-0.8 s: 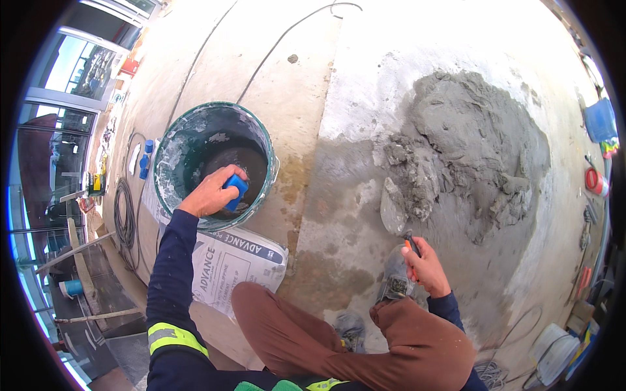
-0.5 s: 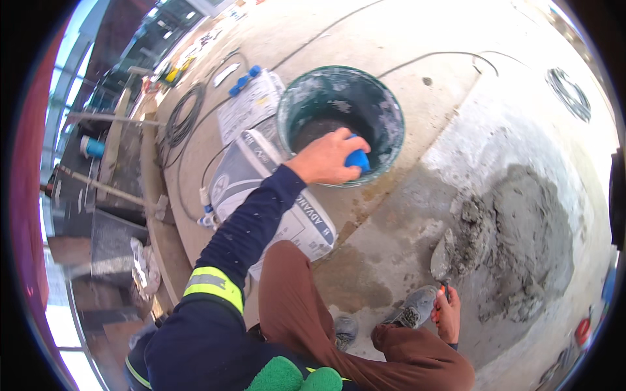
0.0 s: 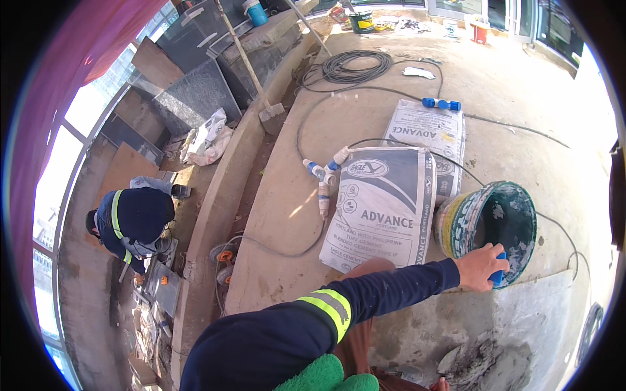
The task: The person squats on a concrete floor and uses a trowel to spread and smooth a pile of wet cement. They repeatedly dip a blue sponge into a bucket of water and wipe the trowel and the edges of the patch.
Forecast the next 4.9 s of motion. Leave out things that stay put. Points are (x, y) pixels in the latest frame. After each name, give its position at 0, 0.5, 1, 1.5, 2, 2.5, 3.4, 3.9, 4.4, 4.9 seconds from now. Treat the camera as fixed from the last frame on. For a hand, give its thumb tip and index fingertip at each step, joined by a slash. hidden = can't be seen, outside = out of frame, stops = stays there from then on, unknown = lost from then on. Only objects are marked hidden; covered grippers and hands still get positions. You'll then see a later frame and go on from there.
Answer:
blue sponge: (499, 268) (501, 257) (511, 339) (479, 385) (524, 292) (487, 254) (479, 253) (486, 256) (485, 250) (483, 248)
trowel with orange and black handle: (445, 371) (446, 376) (463, 376) (445, 384) (443, 383) (453, 381) (478, 336) (464, 370) (456, 377) (459, 364)
left hand: (487, 284)/(504, 269) (498, 267)/(507, 250) (513, 354)/(520, 342) (472, 390)/(481, 388) (519, 307)/(533, 288) (485, 266)/(500, 250) (480, 264)/(489, 247) (485, 264)/(494, 247) (484, 256)/(494, 241) (484, 259)/(493, 241)
right hand: (439, 375)/(442, 374) (438, 386)/(441, 386) (443, 390)/(448, 388) (435, 387)/(446, 387) (432, 390)/(441, 390) (443, 385)/(453, 386) (478, 335)/(472, 333) (461, 373)/(457, 369) (447, 389)/(442, 384) (454, 374)/(448, 367)

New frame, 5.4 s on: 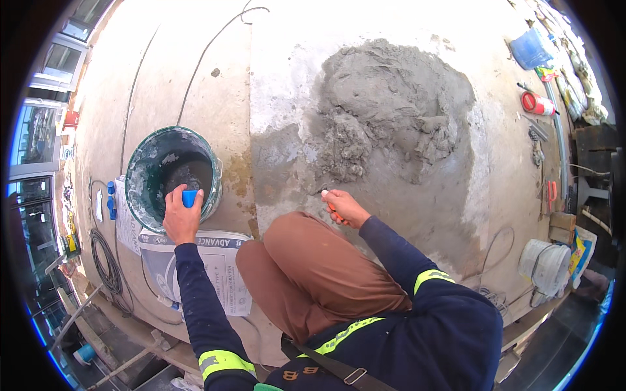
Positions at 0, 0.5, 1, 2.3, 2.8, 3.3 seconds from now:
blue sponge: (190, 198) (190, 204) (183, 202) (347, 125) (165, 185) (173, 191)
trowel with orange and black handle: (319, 191) (335, 168) (357, 167) (376, 164) (365, 174) (331, 191)
left hand: (199, 193)/(184, 187) (200, 200)/(185, 193) (190, 200)/(180, 186) (363, 133)/(357, 111) (177, 179)/(156, 164) (184, 183)/(161, 174)
right hand: (324, 193)/(323, 201) (338, 174)/(340, 186) (364, 175)/(358, 186) (379, 175)/(382, 166) (368, 196)/(375, 185) (341, 212)/(345, 202)

